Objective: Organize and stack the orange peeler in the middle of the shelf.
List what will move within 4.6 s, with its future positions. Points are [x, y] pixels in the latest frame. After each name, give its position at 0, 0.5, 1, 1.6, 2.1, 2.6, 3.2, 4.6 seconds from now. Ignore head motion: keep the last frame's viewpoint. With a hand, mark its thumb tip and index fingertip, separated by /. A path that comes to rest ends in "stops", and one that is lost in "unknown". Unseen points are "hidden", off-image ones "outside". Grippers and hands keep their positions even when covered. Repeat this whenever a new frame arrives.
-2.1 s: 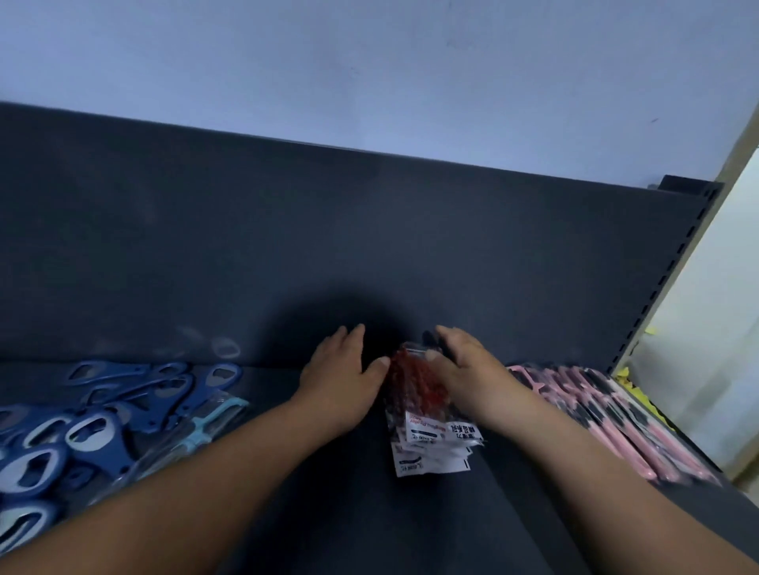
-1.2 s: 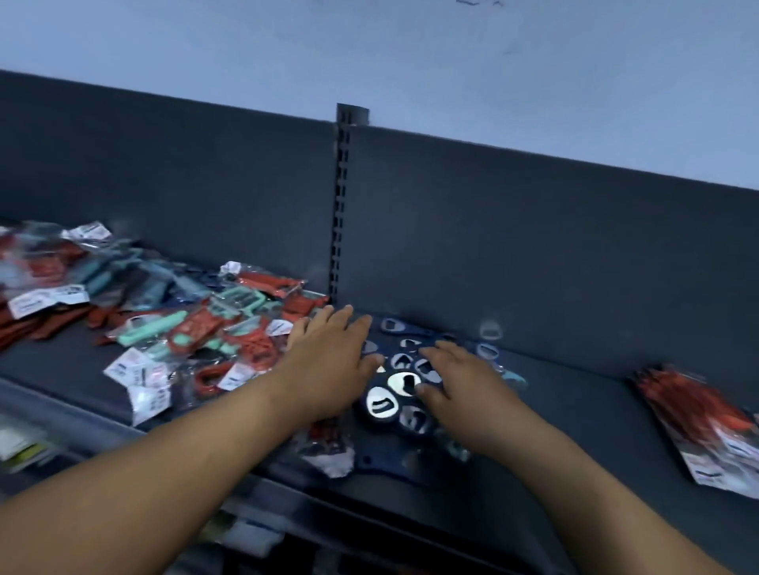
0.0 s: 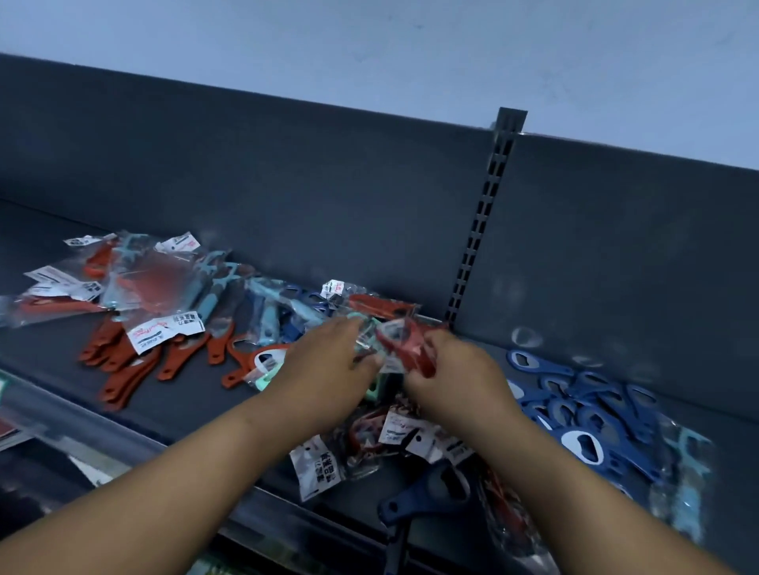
bunch of packaged orange peelers: [409, 353] [344, 340] [336, 343] [348, 322] [376, 307] [354, 315] [359, 319] [265, 308]
left hand: [385, 346]/[371, 312] [351, 314]/[365, 315] [348, 318]/[356, 321] [367, 284]/[380, 303] [370, 269]/[402, 297] [357, 305]/[371, 299] [366, 308]/[378, 302] [273, 289]/[277, 295]
right hand: [407, 370]/[415, 358] [409, 339]/[431, 330] [411, 373]/[425, 347] [465, 325]/[474, 300] [378, 309]/[395, 298] [414, 306]/[427, 301] [405, 297]/[416, 286] [355, 310]/[363, 291]

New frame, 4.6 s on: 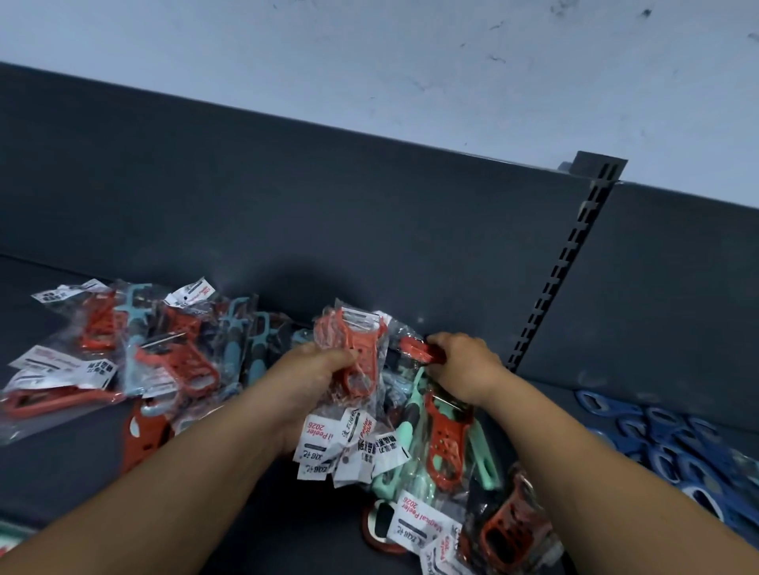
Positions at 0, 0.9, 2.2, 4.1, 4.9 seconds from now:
bunch of packaged orange peelers: [352, 385] [397, 388] [410, 393] outside outside
left hand: [357, 360]/[362, 366] [417, 352]/[423, 375] [438, 379]/[428, 361] outside outside
right hand: [427, 366]/[424, 340] [451, 363]/[402, 336] [474, 358]/[497, 357] outside outside

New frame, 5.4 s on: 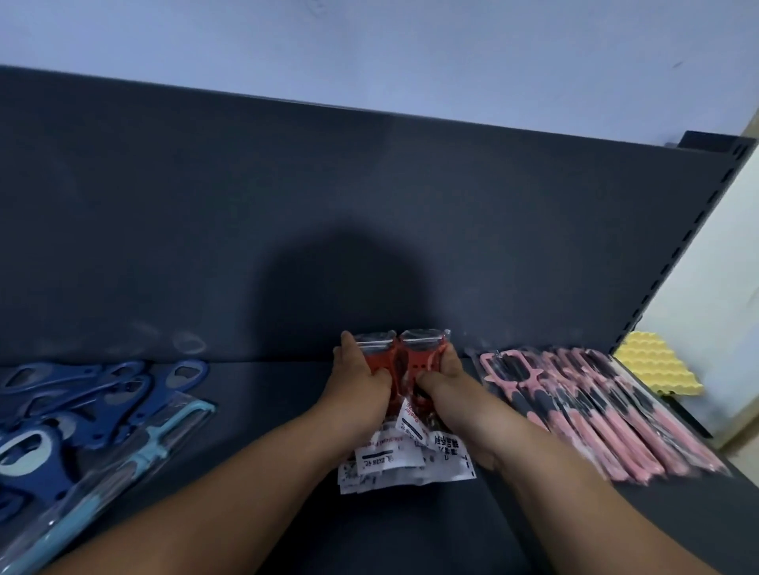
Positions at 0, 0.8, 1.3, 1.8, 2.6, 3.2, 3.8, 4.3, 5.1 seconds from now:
stack of packaged orange peelers: [428, 401] [431, 403] [421, 380] [421, 380] [421, 380] [421, 380] [421, 380] [421, 380] hidden
bunch of packaged orange peelers: [379, 405] [376, 406] [371, 385] stops
left hand: [382, 368]/[342, 323] [374, 354]/[351, 314] [352, 343]/[328, 301] [176, 361]/[166, 314] outside outside outside outside outside
right hand: [420, 375]/[417, 342] [425, 347]/[450, 324] [411, 335]/[429, 305] [218, 376]/[230, 320] outside outside outside outside outside

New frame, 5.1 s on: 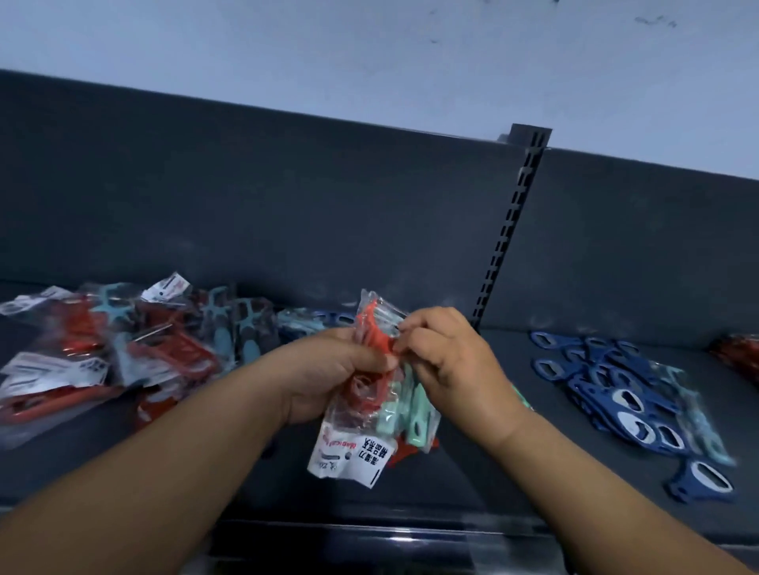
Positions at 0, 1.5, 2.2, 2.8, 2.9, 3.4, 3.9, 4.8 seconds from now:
bunch of packaged orange peelers: [365, 385] [126, 358] [17, 381] [12, 357] outside outside outside outside
left hand: [393, 369]/[407, 361] [153, 337]/[173, 326] [49, 360]/[66, 339] outside/[77, 310] [20, 320]/[51, 322] outside outside outside/[16, 320]
right hand: [407, 345]/[397, 346] [248, 362]/[248, 341] [159, 330]/[182, 323] [21, 338]/[34, 337] [25, 325]/outside [69, 351]/[115, 318] [86, 310]/[111, 299] outside

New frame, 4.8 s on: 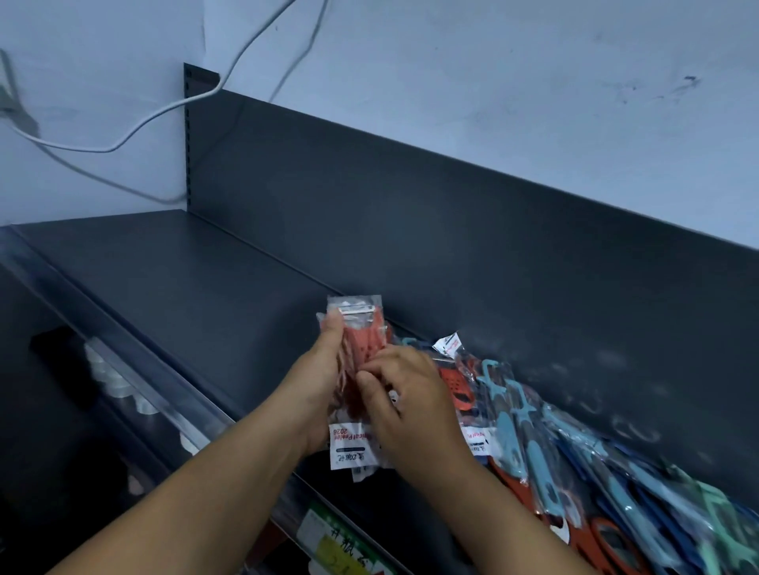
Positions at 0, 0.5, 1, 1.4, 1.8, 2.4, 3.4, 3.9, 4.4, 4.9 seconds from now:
bunch of packaged orange peelers: [358, 373] [326, 377] [337, 379] [356, 377] [353, 375] [366, 377] [557, 434] outside hidden hidden
left hand: [344, 310]/[390, 352] [339, 351]/[343, 350] [351, 350]/[354, 346] [364, 342]/[375, 344] [378, 343]/[381, 354] [381, 351]/[386, 356] [588, 410]/[581, 412] outside unknown
right hand: [364, 372]/[356, 377] [369, 358]/[389, 343] [404, 332]/[413, 321] [380, 351]/[378, 337] [368, 366]/[364, 345] [460, 375]/[465, 366] [612, 403]/[609, 373] outside unknown

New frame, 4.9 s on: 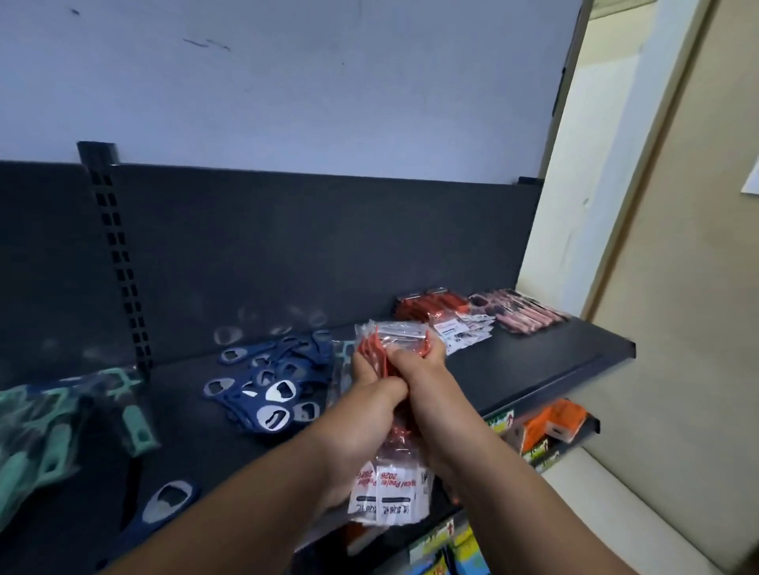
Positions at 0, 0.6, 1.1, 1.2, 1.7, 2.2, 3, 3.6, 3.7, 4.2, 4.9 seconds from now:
bunch of packaged orange peelers: [391, 415] [407, 332] [417, 313] [418, 313] [412, 321] [407, 324] [402, 330] [402, 330] [402, 330] hidden hidden
left hand: [403, 383]/[389, 335] [415, 309]/[411, 299] [407, 300]/[416, 303] [407, 298]/[418, 303] [405, 305]/[416, 312] [408, 295]/[376, 305] [390, 298]/[357, 270] [224, 401]/[156, 361] [155, 448]/[76, 401] outside outside
right hand: [386, 342]/[409, 316] [397, 300]/[396, 282] [450, 279]/[438, 268] [441, 292]/[426, 280] [429, 310]/[412, 298] [429, 306]/[411, 293] [410, 301]/[392, 277] [264, 397]/[240, 350] [214, 436]/[192, 379] outside outside

